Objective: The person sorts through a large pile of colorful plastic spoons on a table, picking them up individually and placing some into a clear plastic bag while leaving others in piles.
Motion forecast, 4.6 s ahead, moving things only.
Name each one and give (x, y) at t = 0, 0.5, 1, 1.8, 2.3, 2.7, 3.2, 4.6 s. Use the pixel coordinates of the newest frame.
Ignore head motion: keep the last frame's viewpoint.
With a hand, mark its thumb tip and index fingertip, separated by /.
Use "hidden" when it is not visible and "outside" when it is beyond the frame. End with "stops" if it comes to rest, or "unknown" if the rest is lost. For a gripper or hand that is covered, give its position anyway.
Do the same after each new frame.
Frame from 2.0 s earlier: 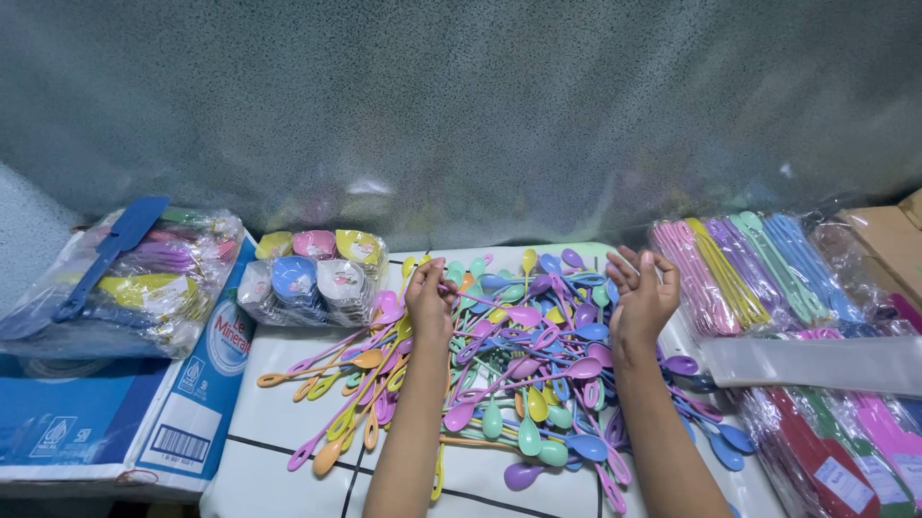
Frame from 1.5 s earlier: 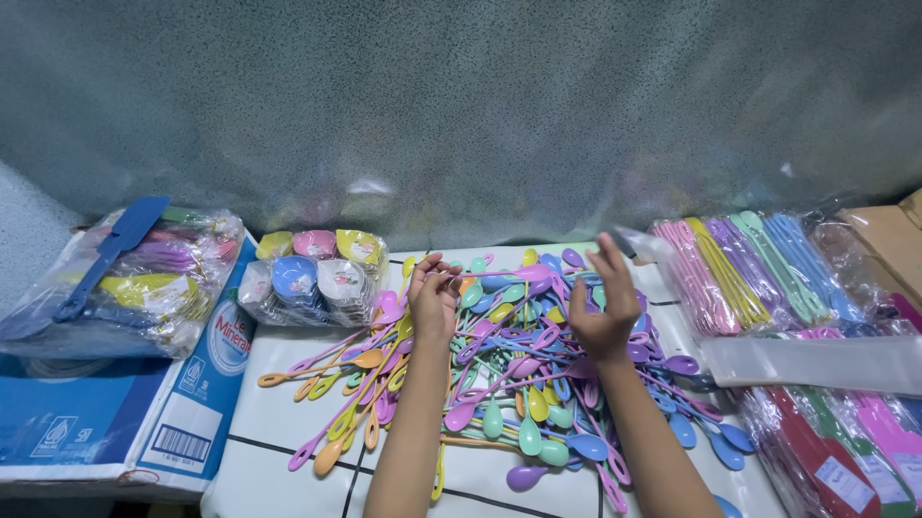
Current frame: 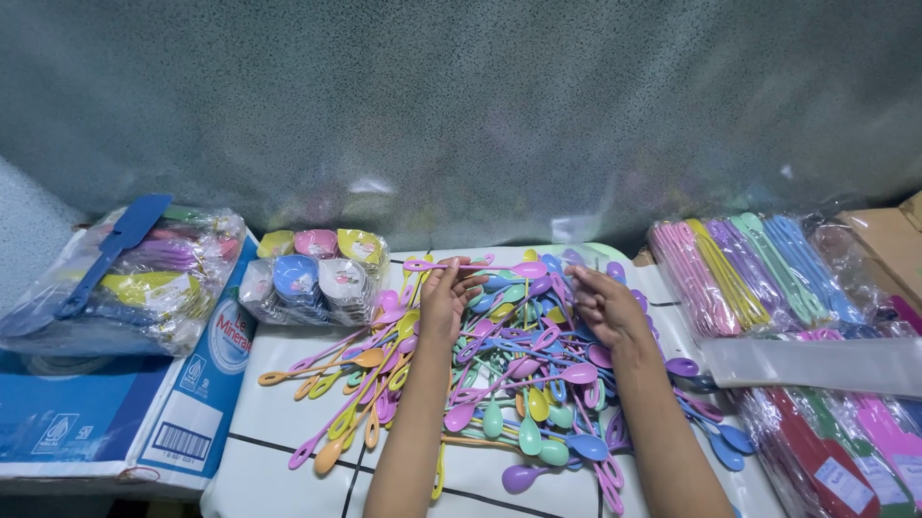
pink long-handled plastic spoon: (474, 268) (482, 265) (483, 267) (504, 270) (515, 277) (516, 278) (536, 268) (567, 272)
small clear plastic bag: (576, 248) (610, 251) (587, 263) (579, 267) (556, 283) (553, 286) (553, 277) (544, 276)
left hand: (454, 262)/(465, 262) (461, 262)/(474, 261) (461, 263)/(474, 262) (486, 272)/(497, 261) (503, 281)/(514, 268) (502, 281)/(511, 270) (464, 267)/(470, 262) (487, 273)/(484, 269)
right hand: (579, 271)/(567, 268) (606, 259)/(611, 251) (583, 263)/(581, 272) (583, 262)/(575, 272) (564, 268)/(561, 281) (581, 264)/(570, 267) (602, 259)/(591, 259) (618, 258)/(596, 263)

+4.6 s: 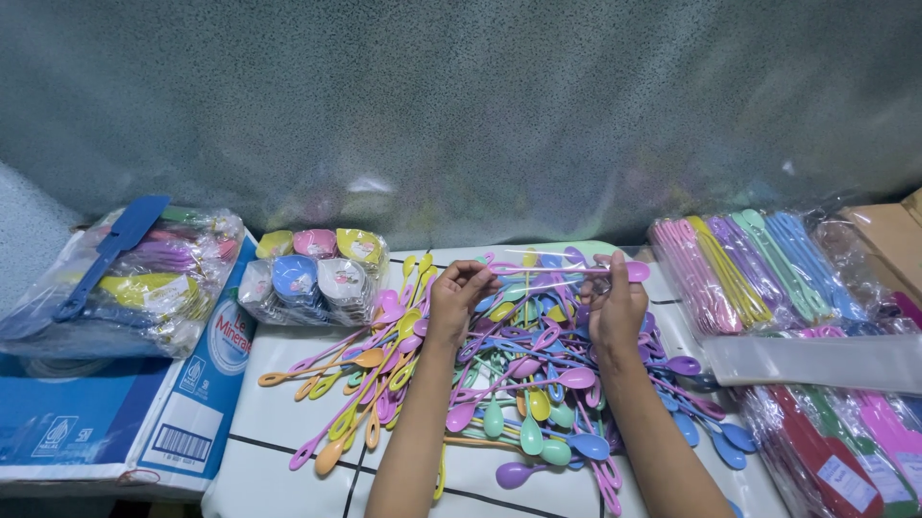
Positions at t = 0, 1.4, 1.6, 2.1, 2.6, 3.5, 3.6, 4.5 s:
pink long-handled plastic spoon: (568, 269) (597, 269) (604, 269) (607, 255) (732, 207) (751, 225) stops
small clear plastic bag: (545, 273) (545, 276) (546, 275) (560, 267) (700, 240) (725, 245) (726, 246) hidden
left hand: (488, 271)/(484, 267) (500, 275)/(514, 279) (507, 277)/(521, 279) (534, 298)/(535, 279) (530, 291)/(529, 273) (523, 290)/(528, 279) (521, 287)/(526, 279) (527, 272)/(530, 272)
right hand: (619, 255)/(597, 260) (610, 256)/(589, 263) (603, 257)/(584, 264) (579, 264)/(583, 253) (704, 215)/(744, 219) (718, 237)/(742, 232) (699, 233)/(727, 228) (566, 298)/(559, 287)

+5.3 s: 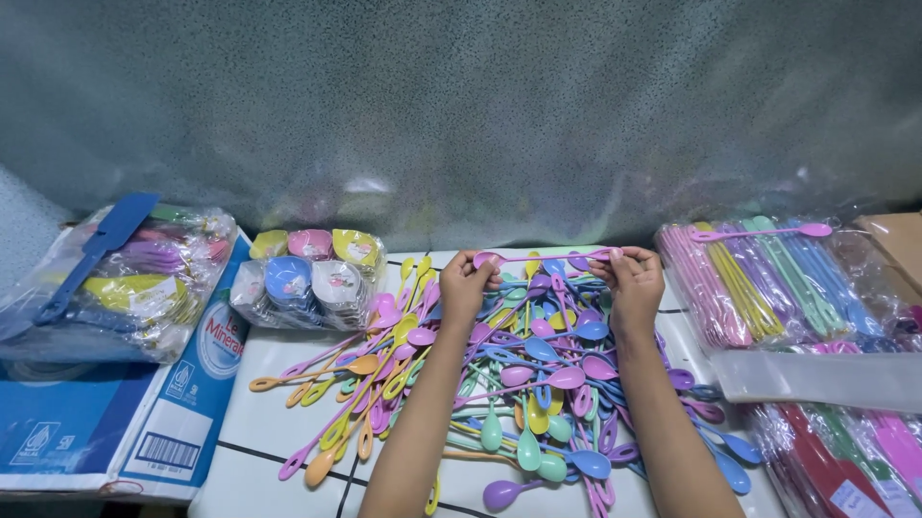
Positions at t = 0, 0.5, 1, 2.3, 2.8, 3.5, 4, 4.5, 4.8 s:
pink long-handled plastic spoon: (545, 258) (550, 258) (575, 260) (533, 257) (533, 257) (532, 252) (528, 267) (532, 255) (547, 254)
left hand: (496, 262)/(491, 259) (477, 257)/(495, 251) (515, 268)/(523, 259) (455, 252)/(465, 249) (470, 253)/(468, 252) (451, 250)/(459, 249) (473, 250)/(475, 252) (473, 250)/(479, 249) (493, 256)/(491, 255)
right hand: (616, 251)/(625, 249) (623, 256)/(628, 254) (563, 262)/(641, 247) (607, 256)/(609, 255) (611, 255)/(609, 254) (597, 256)/(610, 248) (597, 255)/(602, 258) (595, 257)/(593, 260) (604, 253)/(614, 250)

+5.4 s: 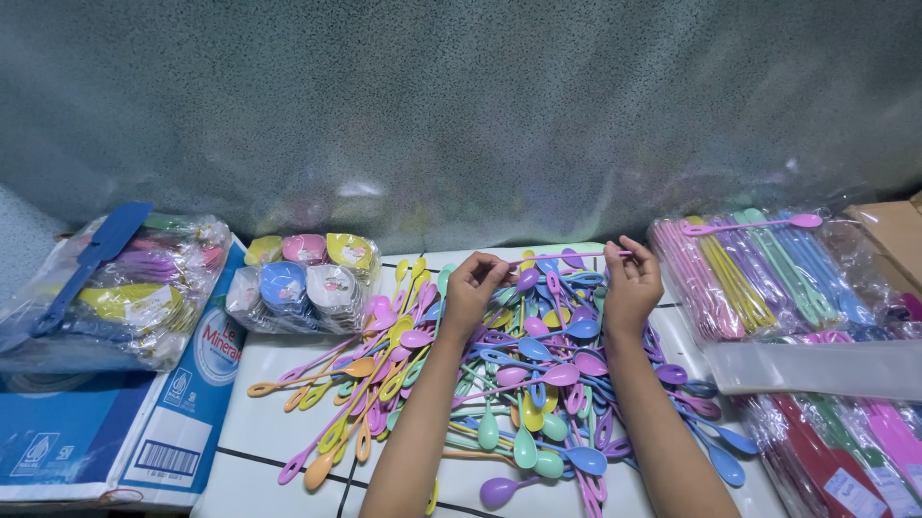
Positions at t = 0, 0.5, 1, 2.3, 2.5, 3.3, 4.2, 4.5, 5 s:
pink long-handled plastic spoon: (562, 256) (517, 253) (502, 265) (529, 253) (537, 253) (569, 254) (508, 259) (501, 260) (515, 255)
left hand: (508, 265)/(507, 265) (453, 251)/(450, 242) (489, 258)/(415, 241) (491, 258)/(474, 245) (483, 255)/(481, 247) (499, 265)/(514, 258) (491, 259)/(435, 242) (490, 259)/(434, 243) (469, 252)/(455, 241)
right hand: (607, 250)/(623, 241) (589, 256)/(588, 250) (559, 277)/(555, 269) (603, 250)/(606, 250) (609, 251)/(610, 251) (592, 252)/(642, 244) (571, 261)/(575, 260) (566, 263)/(569, 262) (586, 256)/(589, 253)

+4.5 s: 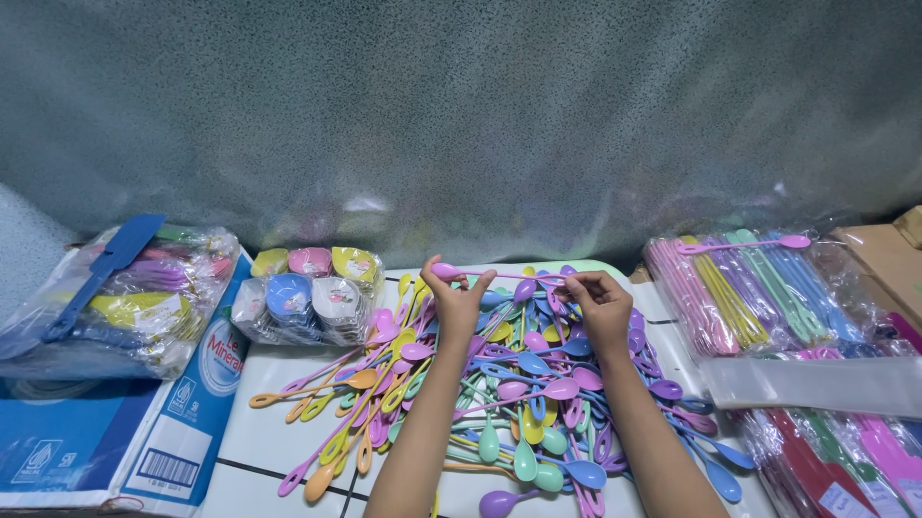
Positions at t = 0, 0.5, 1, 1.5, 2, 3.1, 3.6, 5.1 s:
pink long-handled plastic spoon: (503, 275) (516, 270) (525, 271) (522, 271) (535, 270) (564, 271) (543, 268) (517, 269)
left hand: (492, 273)/(438, 257) (471, 266)/(458, 256) (456, 268)/(461, 257) (482, 267)/(467, 266) (471, 267)/(482, 275) (506, 285)/(506, 275) (478, 269)/(483, 258) (476, 271)/(451, 265)
right hand: (565, 278)/(569, 277) (585, 271)/(588, 269) (594, 270)/(596, 265) (585, 270)/(592, 265) (601, 268)/(607, 261) (577, 270)/(638, 251) (619, 269)/(615, 261) (584, 270)/(584, 268)

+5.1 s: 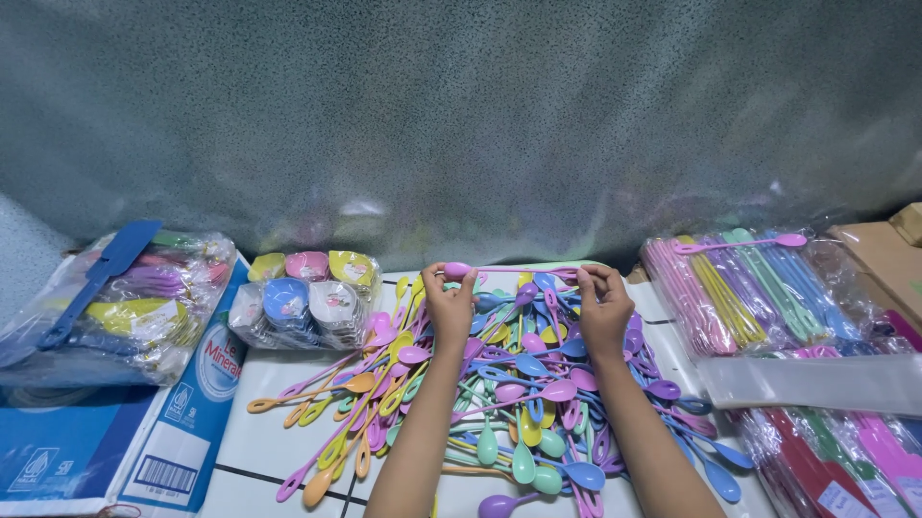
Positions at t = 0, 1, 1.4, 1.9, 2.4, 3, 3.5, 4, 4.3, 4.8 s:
left hand: (474, 273)/(449, 268) (464, 268)/(458, 259) (465, 271)/(459, 260) (479, 278)/(465, 272) (461, 269)/(470, 272) (489, 275)/(469, 276) (460, 267)/(468, 277) (467, 274)/(471, 270) (484, 276)/(468, 265) (492, 279)/(466, 275)
right hand: (581, 271)/(581, 269) (595, 268)/(601, 267) (593, 272)/(601, 265) (588, 273)/(597, 266) (586, 273)/(599, 265) (581, 274)/(592, 267) (584, 274)/(590, 269) (586, 274)/(592, 269) (584, 274)/(588, 266) (564, 275)/(583, 269)

